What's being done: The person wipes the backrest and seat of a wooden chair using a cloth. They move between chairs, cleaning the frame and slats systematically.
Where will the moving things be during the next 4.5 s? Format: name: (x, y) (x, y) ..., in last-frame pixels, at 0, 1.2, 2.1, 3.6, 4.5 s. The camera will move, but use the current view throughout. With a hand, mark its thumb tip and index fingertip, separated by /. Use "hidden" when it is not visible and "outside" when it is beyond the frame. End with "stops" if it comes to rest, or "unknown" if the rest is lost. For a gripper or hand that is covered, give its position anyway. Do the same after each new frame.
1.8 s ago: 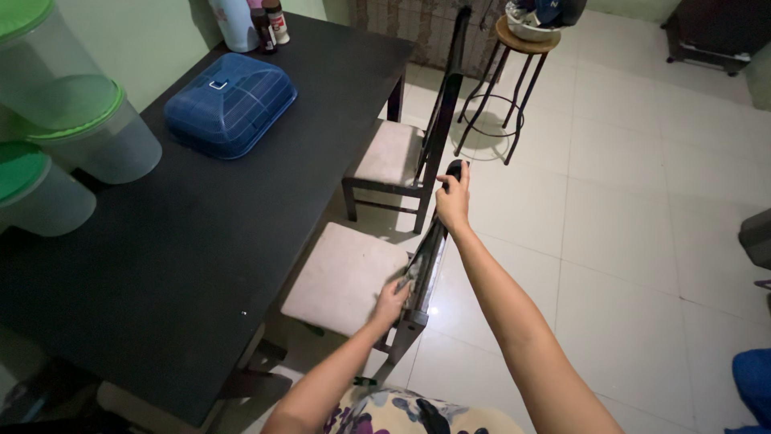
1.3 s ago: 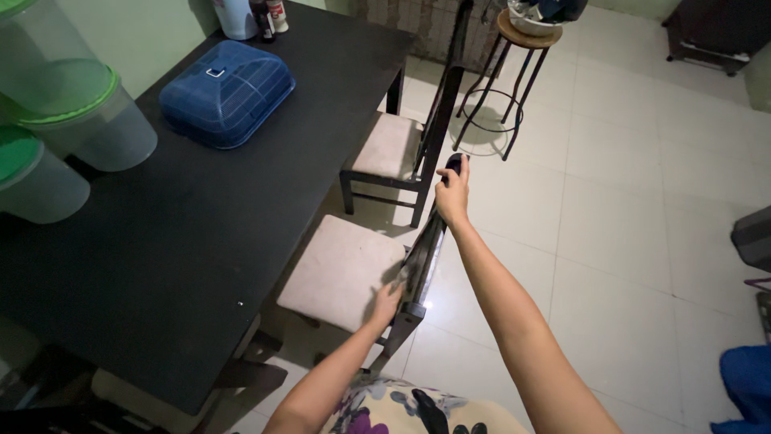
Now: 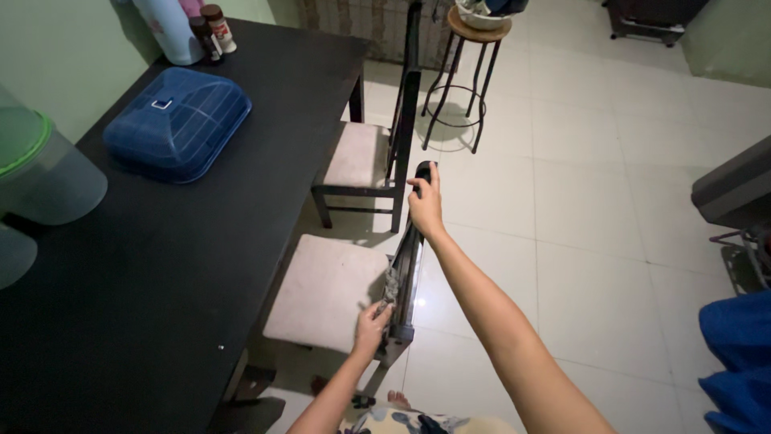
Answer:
left hand: (391, 306)/(395, 308) (386, 303)/(384, 303) (387, 297)/(387, 298) (390, 291)/(392, 294) (390, 293)/(390, 290)

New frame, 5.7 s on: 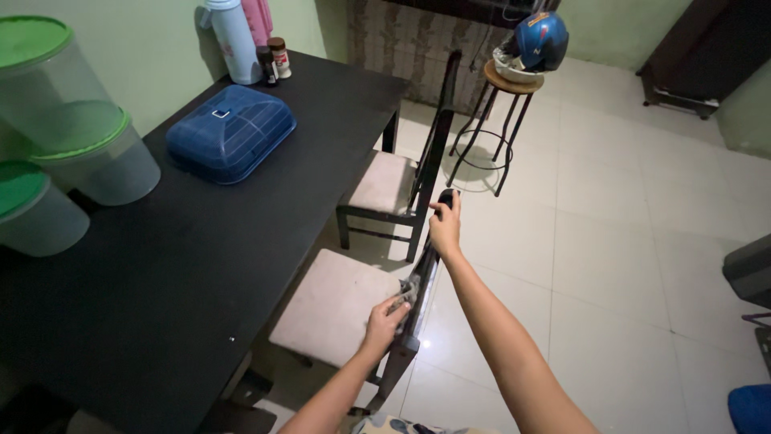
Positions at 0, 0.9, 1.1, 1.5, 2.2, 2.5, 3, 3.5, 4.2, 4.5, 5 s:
grey cleaning cloth: (408, 293) (436, 237) (440, 239) (459, 204) (458, 160) (410, 212) (408, 228) (406, 208) (428, 205) (396, 278) (394, 278)
left hand: (407, 306)/(410, 306) (446, 245)/(434, 231) (443, 254)/(435, 236) (458, 217)/(457, 203) (437, 161)/(450, 171) (411, 190)/(406, 196) (393, 231)/(377, 233) (379, 270)/(371, 275) (364, 293)/(354, 297) (345, 302)/(338, 306) (345, 306)/(330, 310)
right hand: (436, 216)/(432, 206) (448, 211)/(444, 200) (452, 222)/(451, 207) (472, 222)/(470, 209) (454, 168)/(457, 158) (416, 199)/(406, 203) (410, 208)/(400, 217) (416, 195)/(402, 202) (431, 211)/(426, 206) (404, 285)/(398, 277) (410, 295)/(399, 282)

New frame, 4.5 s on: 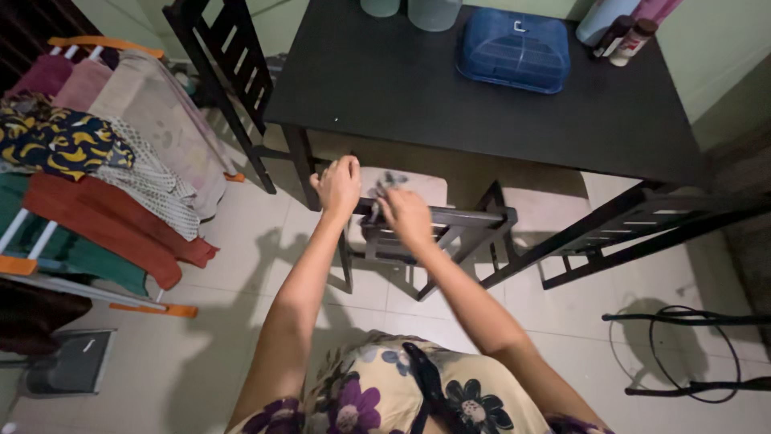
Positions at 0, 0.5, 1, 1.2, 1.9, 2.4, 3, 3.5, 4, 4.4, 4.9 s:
grey cleaning cloth: (387, 193) (383, 188) (377, 187) (451, 202) (438, 213) (479, 207) (444, 202) (465, 201) (460, 212) (444, 202) (493, 224)
left hand: (354, 162)/(353, 163) (354, 168)/(350, 162) (351, 168)/(350, 162) (350, 168)/(351, 162) (352, 169)/(352, 164) (351, 167)/(351, 164) (354, 168)/(352, 167) (350, 167)/(350, 168) (354, 172)/(354, 171) (408, 182)/(409, 177) (410, 188)/(406, 191)
right hand: (383, 202)/(389, 196) (375, 209)/(382, 195) (372, 212)/(379, 195) (432, 217)/(446, 209) (430, 205)/(438, 204) (466, 210)/(475, 203) (436, 205)/(438, 197) (452, 208)/(452, 200) (471, 224)/(468, 210) (441, 212)/(447, 204) (505, 196)/(508, 194)

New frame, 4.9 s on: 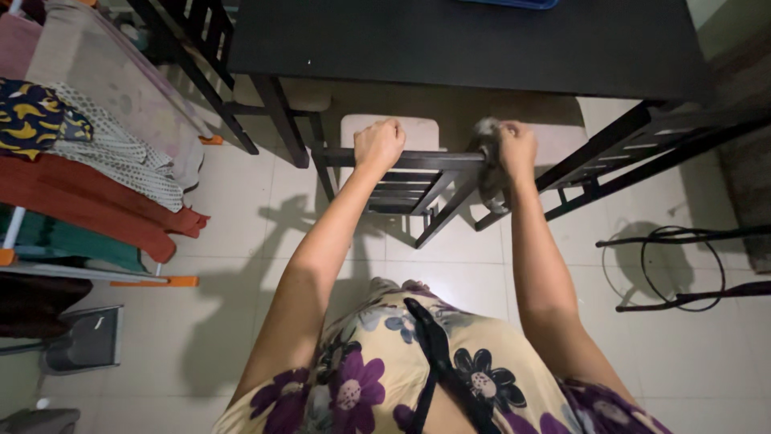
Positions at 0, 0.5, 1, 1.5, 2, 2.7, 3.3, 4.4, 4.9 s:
right hand: (501, 128)/(504, 125) (508, 135)/(496, 134) (491, 143)/(495, 136) (490, 127)/(496, 118) (495, 113)/(510, 109) (492, 121)/(506, 115) (493, 118)/(501, 118) (514, 141)/(518, 129) (506, 152)/(515, 135)

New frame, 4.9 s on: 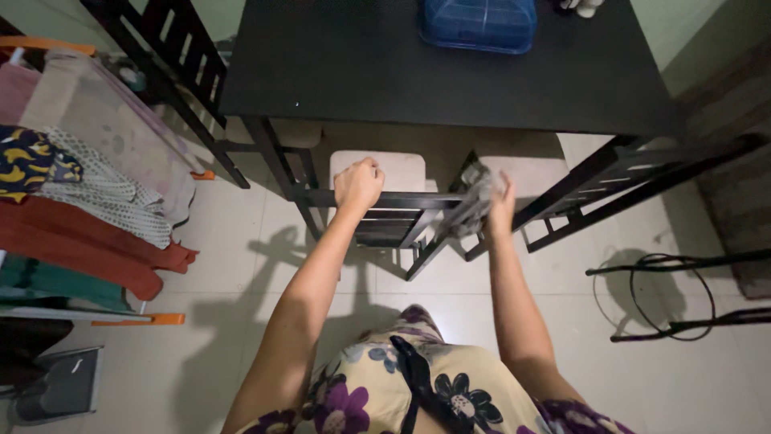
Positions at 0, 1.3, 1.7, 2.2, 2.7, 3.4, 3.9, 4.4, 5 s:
grey cleaning cloth: (471, 200) (451, 207) (449, 210) (445, 230) (451, 231) (443, 182) (444, 225) (438, 237) (443, 220)
left hand: (379, 170)/(374, 165) (406, 160)/(400, 159) (407, 164)/(397, 164) (409, 163)/(399, 164) (410, 161)/(403, 163) (408, 163)/(399, 166) (413, 162)/(403, 161) (417, 157)/(406, 157) (408, 159)/(399, 158)
right hand: (487, 185)/(495, 168) (451, 176)/(440, 169) (440, 194)/(433, 181) (426, 202)/(420, 207) (422, 211)/(413, 211) (422, 171)/(420, 175) (428, 201)/(419, 197) (423, 222)/(414, 219) (430, 197)/(425, 201)

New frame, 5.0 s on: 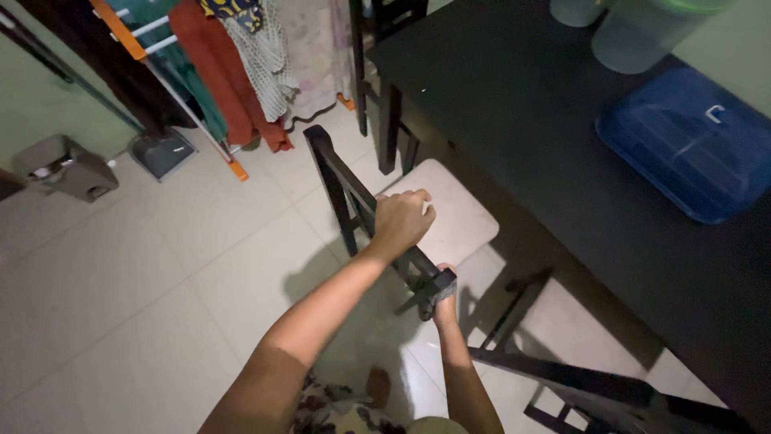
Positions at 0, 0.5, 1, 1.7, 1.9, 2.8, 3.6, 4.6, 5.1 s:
grey cleaning cloth: (435, 295) (436, 294) (426, 296) (370, 247) (383, 239) (343, 182) (381, 222) stops
left hand: (432, 208)/(428, 201) (428, 206)/(422, 207) (419, 205)/(417, 187) (356, 230)/(356, 228) (406, 241)/(391, 224) (340, 173)/(347, 173) (371, 201)/(387, 198) (376, 196)/(390, 194) (372, 190)/(378, 183)
right hand: (444, 266)/(438, 264) (442, 273)/(449, 261) (440, 272)/(451, 260) (409, 252)/(414, 236) (413, 225)/(430, 207) (410, 230)/(414, 224) stops

